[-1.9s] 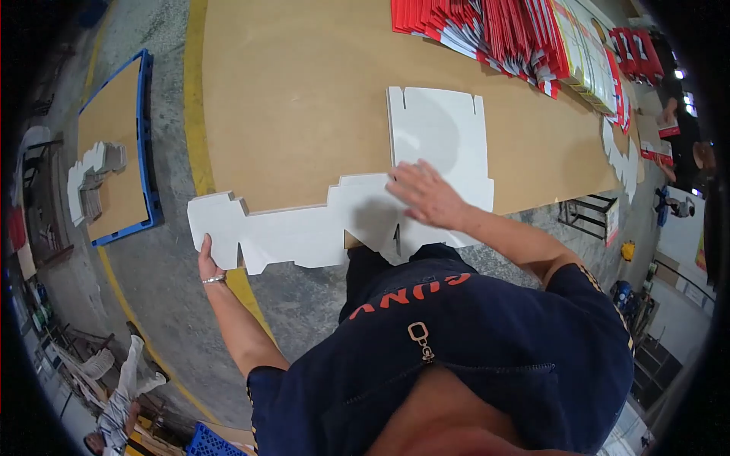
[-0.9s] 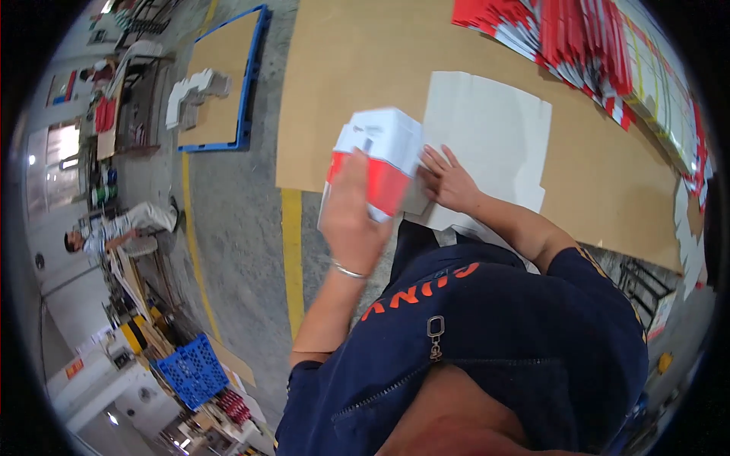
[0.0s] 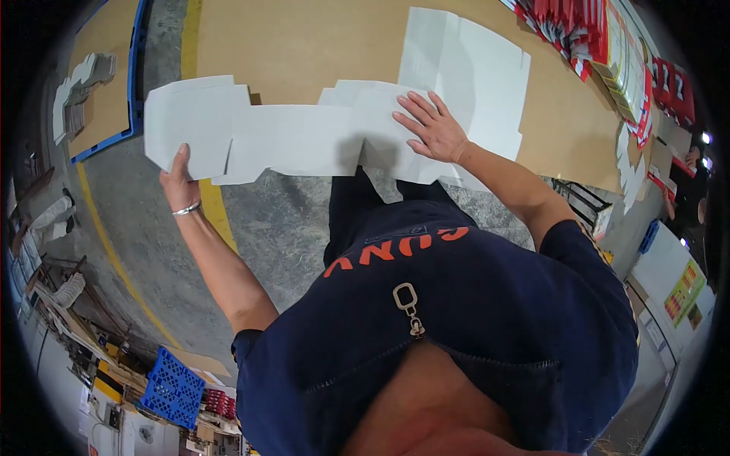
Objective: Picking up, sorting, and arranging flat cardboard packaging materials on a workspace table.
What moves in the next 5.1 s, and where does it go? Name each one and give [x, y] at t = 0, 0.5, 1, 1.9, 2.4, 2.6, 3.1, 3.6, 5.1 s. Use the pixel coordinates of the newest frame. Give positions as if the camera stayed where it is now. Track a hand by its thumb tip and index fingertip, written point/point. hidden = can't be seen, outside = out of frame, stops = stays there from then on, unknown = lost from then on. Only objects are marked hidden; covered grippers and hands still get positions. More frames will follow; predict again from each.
stack of flat white die-cut cardboard box blanks with red printed side: [365, 128] [442, 133] [461, 115] [357, 123] [481, 133] [485, 134] [405, 133] [370, 119] [424, 126]
left hand: [182, 149]/[176, 140] [417, 208]/[426, 166] [495, 199]/[498, 146] [214, 166]/[201, 156] [501, 207]/[519, 182] [506, 200]/[524, 176] [229, 210]/[239, 142] [248, 135]/[240, 124] [196, 185]/[203, 145]

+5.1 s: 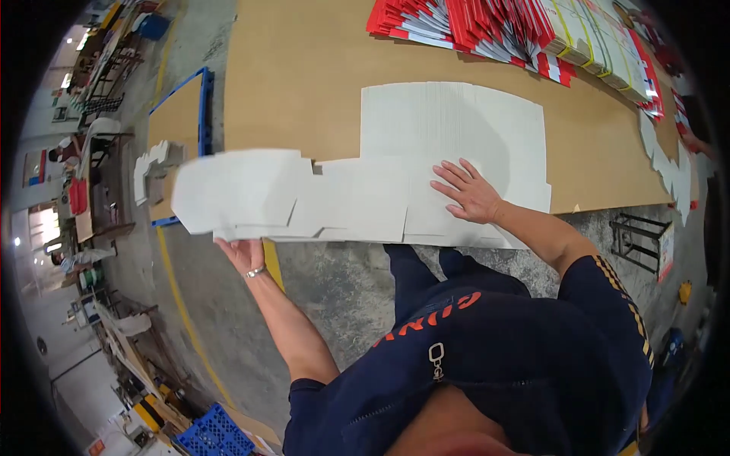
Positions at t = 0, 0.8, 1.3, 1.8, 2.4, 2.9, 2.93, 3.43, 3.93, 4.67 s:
stack of flat white die-cut cardboard box blanks with red printed side: [382, 194] [373, 190] [469, 198] [392, 185] [367, 191] [417, 201] [420, 207] [344, 200] [324, 204] [304, 209]
left hand: [214, 240]/[225, 217] [258, 216]/[264, 208] [409, 253]/[416, 219] [283, 263]/[288, 230] [266, 214]/[266, 207] [355, 245]/[346, 218] [370, 248]/[367, 222] [247, 242]/[253, 222] [275, 228]/[276, 221] [277, 226]/[275, 223]
right hand: [451, 208]/[434, 183] [437, 213]/[423, 183] [452, 215]/[441, 188] [459, 214]/[447, 185] [457, 212]/[444, 181] unknown

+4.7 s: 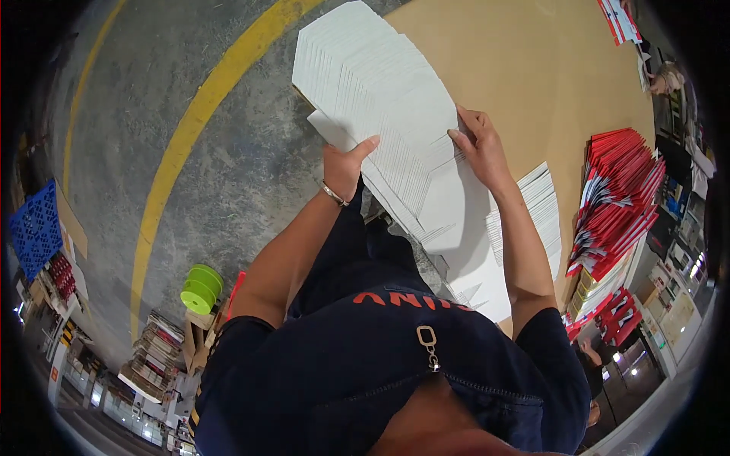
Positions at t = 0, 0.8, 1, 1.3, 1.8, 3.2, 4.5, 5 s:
stack of flat white die-cut cardboard box blanks with red printed side: [428, 171] [429, 168] [425, 165] [428, 166] [415, 171] [412, 169] [474, 246] [461, 222]
left hand: [377, 142]/[369, 127] [373, 138]/[369, 129] [370, 140]/[367, 131] [368, 141]/[364, 130] [366, 140]/[357, 129] [301, 135]/[323, 129] [370, 173]/[362, 145] [370, 168]/[359, 152]
right hand: [453, 132]/[458, 108] [455, 126]/[452, 128] [453, 124]/[450, 128] [451, 123]/[451, 125] [403, 85]/[420, 56] [406, 91]/[417, 101] [470, 269]/[490, 252] unknown

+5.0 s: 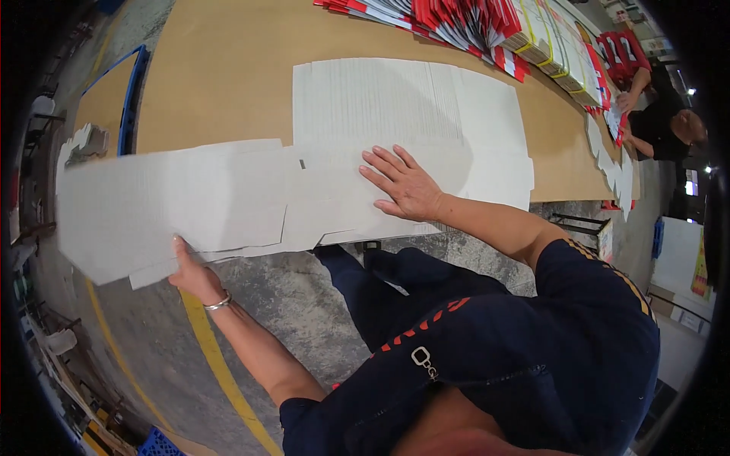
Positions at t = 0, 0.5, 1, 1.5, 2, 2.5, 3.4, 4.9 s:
stack of flat white die-cut cardboard box blanks with red printed side: [325, 182] [319, 181] [319, 175] [319, 177] [308, 175] [313, 174] [318, 175] [284, 190]
left hand: [177, 238]/[177, 237] [178, 235]/[171, 236] [181, 231]/[176, 227] [159, 251]/[166, 232] [181, 233]/[175, 234] [180, 239]/[180, 244] [191, 238]/[191, 245] [188, 242]/[195, 255]

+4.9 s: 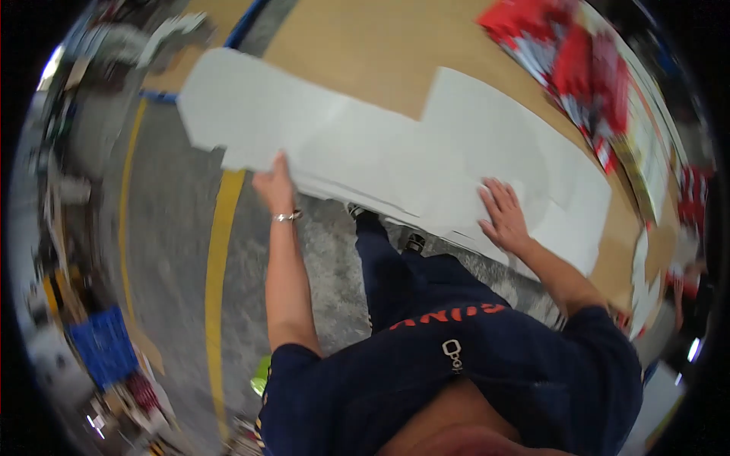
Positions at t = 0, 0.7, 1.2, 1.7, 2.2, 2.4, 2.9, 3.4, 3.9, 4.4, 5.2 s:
stack of flat white die-cut cardboard box blanks with red printed side: [399, 160] [336, 147] [326, 146] [326, 144] [296, 133] [296, 133] [303, 137] stops
left hand: [282, 155]/[280, 169] [284, 158]/[290, 158] [284, 157]/[289, 158] [278, 160]/[284, 160] [232, 147]/[237, 141] [233, 144]/[239, 138] [236, 144]/[243, 140] [232, 141]/[243, 137] [237, 136]/[242, 134] [235, 133]/[241, 130] [248, 129]/[251, 137]
right hand: [483, 222]/[482, 189] [337, 112]/[334, 93] [333, 105]/[341, 110] [337, 107]/[345, 107] [280, 88]/[288, 87] [278, 90]/[285, 95] [284, 96]/[290, 98] [285, 95]/[293, 98] [287, 97]/[300, 97] [285, 95]/[295, 98] [298, 90]/[308, 94]

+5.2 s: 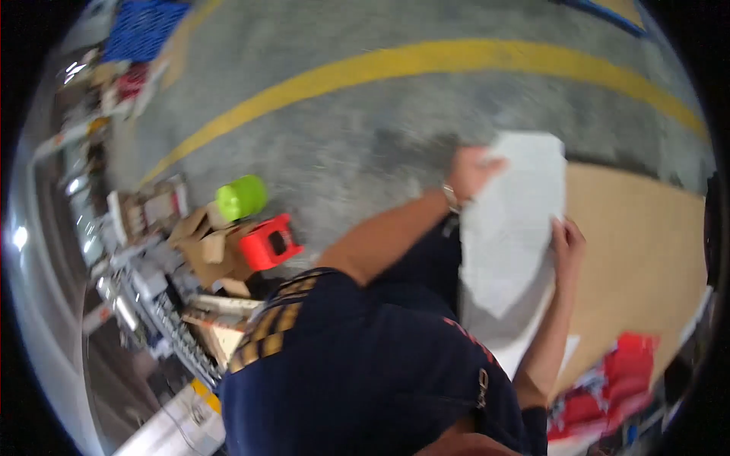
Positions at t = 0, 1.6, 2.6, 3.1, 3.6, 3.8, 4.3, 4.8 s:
left hand: [501, 164]/[491, 163] [495, 160]/[494, 158] [500, 180]/[497, 162] [495, 189]/[494, 172] [494, 199]/[493, 179] [492, 210]/[490, 192] [489, 205]/[487, 189] [485, 221]/[482, 206]
right hand: [556, 221]/[553, 228] [546, 221]/[544, 225] [549, 236]/[551, 232] [550, 238]/[548, 240] [552, 242]/[551, 242] [551, 250]/[550, 250] [546, 255]/[543, 259] [542, 262]/[543, 261]

